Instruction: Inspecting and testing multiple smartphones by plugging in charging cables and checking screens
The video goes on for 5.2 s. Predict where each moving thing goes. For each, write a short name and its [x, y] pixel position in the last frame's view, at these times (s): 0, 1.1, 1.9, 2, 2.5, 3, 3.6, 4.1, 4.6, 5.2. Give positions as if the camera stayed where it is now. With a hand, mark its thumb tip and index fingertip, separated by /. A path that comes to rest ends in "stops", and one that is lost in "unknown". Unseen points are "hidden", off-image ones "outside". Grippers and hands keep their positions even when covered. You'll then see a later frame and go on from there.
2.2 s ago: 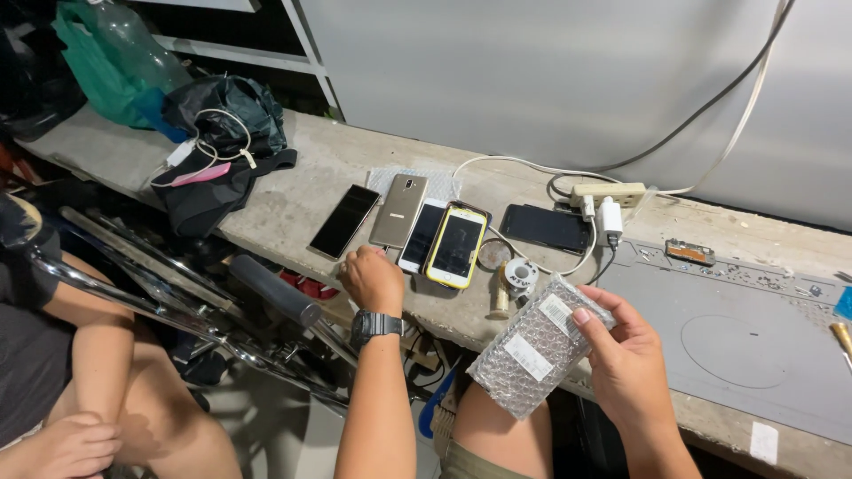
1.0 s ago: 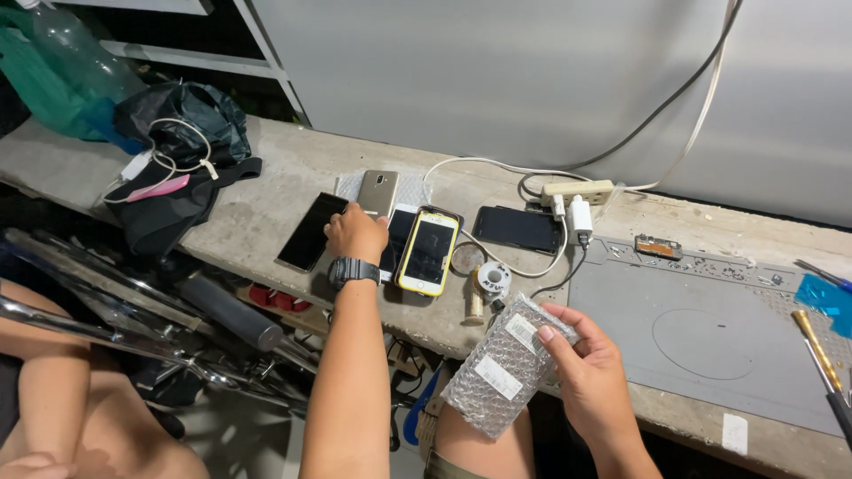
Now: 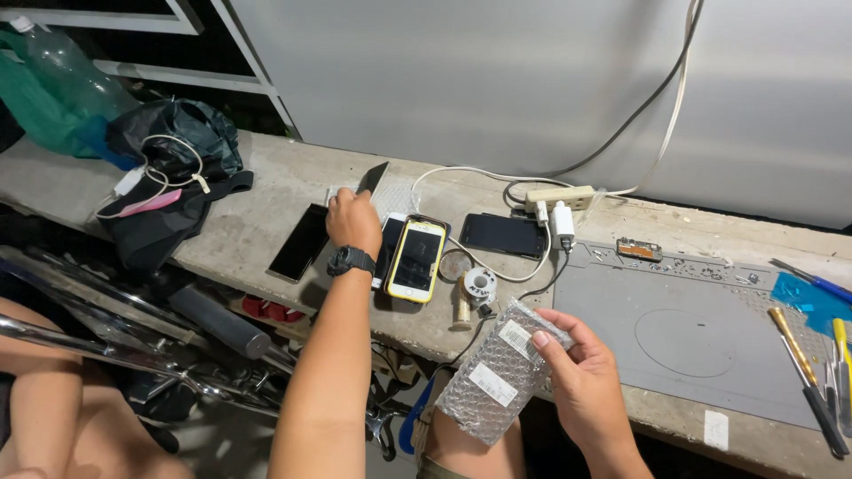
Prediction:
gold Samsung smartphone with black screen: [369, 188] [375, 207] stops
phone in bubble wrap sleeve: [503, 371] [666, 358] [615, 307] [615, 308] [613, 307] [608, 307] [589, 302] [596, 316] [557, 310] [541, 316]
left hand: [358, 207]/[366, 195] [646, 299]/[719, 349] [575, 271]/[652, 277] [577, 274]/[648, 282] [581, 274]/[617, 286] [622, 276]/[596, 288] [582, 255]/[560, 272] [608, 262]/[550, 271] [550, 265]/[519, 270] [534, 272]/[506, 272]
right hand: [538, 336]/[534, 314] [696, 306]/[714, 280] [687, 374]/[694, 370] [678, 378]/[683, 371] [669, 378]/[664, 362] [662, 366]/[661, 349] [654, 379]/[661, 373] [642, 377]/[645, 356] [601, 372]/[601, 353] [575, 373]/[575, 353]

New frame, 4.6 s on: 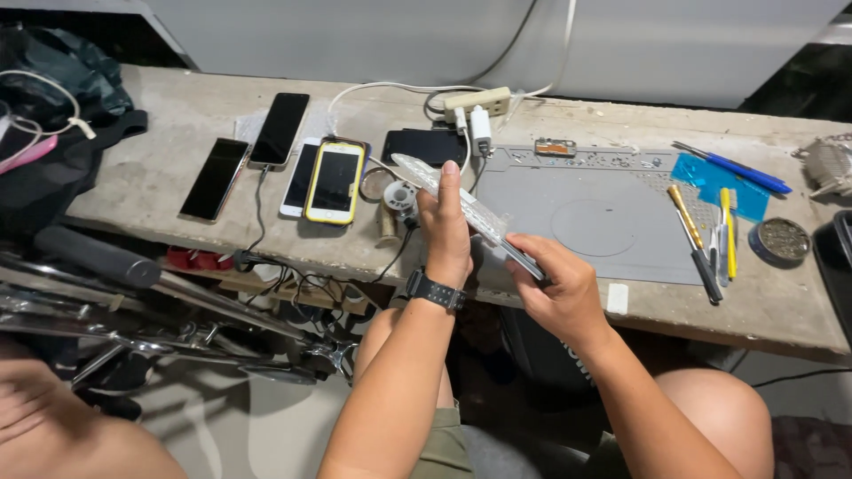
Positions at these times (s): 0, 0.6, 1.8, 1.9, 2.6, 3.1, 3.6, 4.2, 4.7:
gold Samsung smartphone with black screen: [280, 129] [280, 129] [280, 129] [280, 129] [271, 117] [270, 130] [376, 153] [395, 184] [432, 153]
phone in bubble wrap sleeve: [469, 210] [454, 218] [540, 206] [540, 202] [556, 211] stops
black charging cable: [261, 229] [261, 229] [271, 171] [269, 175] [438, 267] stops
left hand: [452, 162]/[435, 179] [436, 171]/[421, 182] [248, 176]/[247, 163] [250, 183]/[249, 166] [304, 158]/[256, 141] [291, 164]/[269, 153] [390, 216]/[359, 180] [361, 136]/[433, 144] [425, 167]/[427, 123]
right hand: [508, 260]/[505, 242] [485, 265]/[482, 246] [536, 272]/[557, 233] [537, 267]/[556, 241] [474, 236]/[472, 223] [348, 187]/[344, 178] [406, 150]/[391, 143] [433, 163]/[417, 158] [492, 146]/[479, 116]

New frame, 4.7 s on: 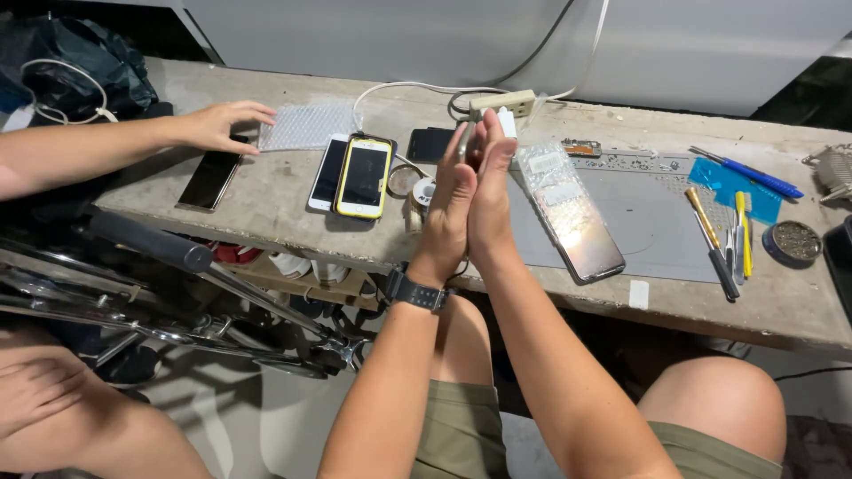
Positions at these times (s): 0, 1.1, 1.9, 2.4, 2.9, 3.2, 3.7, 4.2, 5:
gold Samsung smartphone with black screen: [470, 149] [458, 186] [471, 198] [479, 219] [406, 178] [383, 167] [340, 121] [305, 88] [323, 102]
black charging cable: [462, 269] [462, 269] [462, 269] [462, 269] [430, 266] [410, 266] [387, 252] [450, 269] [441, 267]
left hand: [462, 162]/[460, 121] [414, 163]/[464, 140] [424, 165]/[472, 155] [434, 175]/[493, 173] [342, 127]/[407, 131] [329, 122]/[348, 129] [376, 152]/[329, 132] [332, 118]/[288, 98] [341, 117]/[302, 99]
right hand: [522, 145]/[506, 116] [544, 191]/[534, 184] [522, 266]/[535, 202] [531, 190]/[528, 160] [453, 230]/[436, 216] [412, 215]/[401, 204] [365, 180]/[358, 169] [431, 216]/[425, 199] [448, 219]/[434, 213]

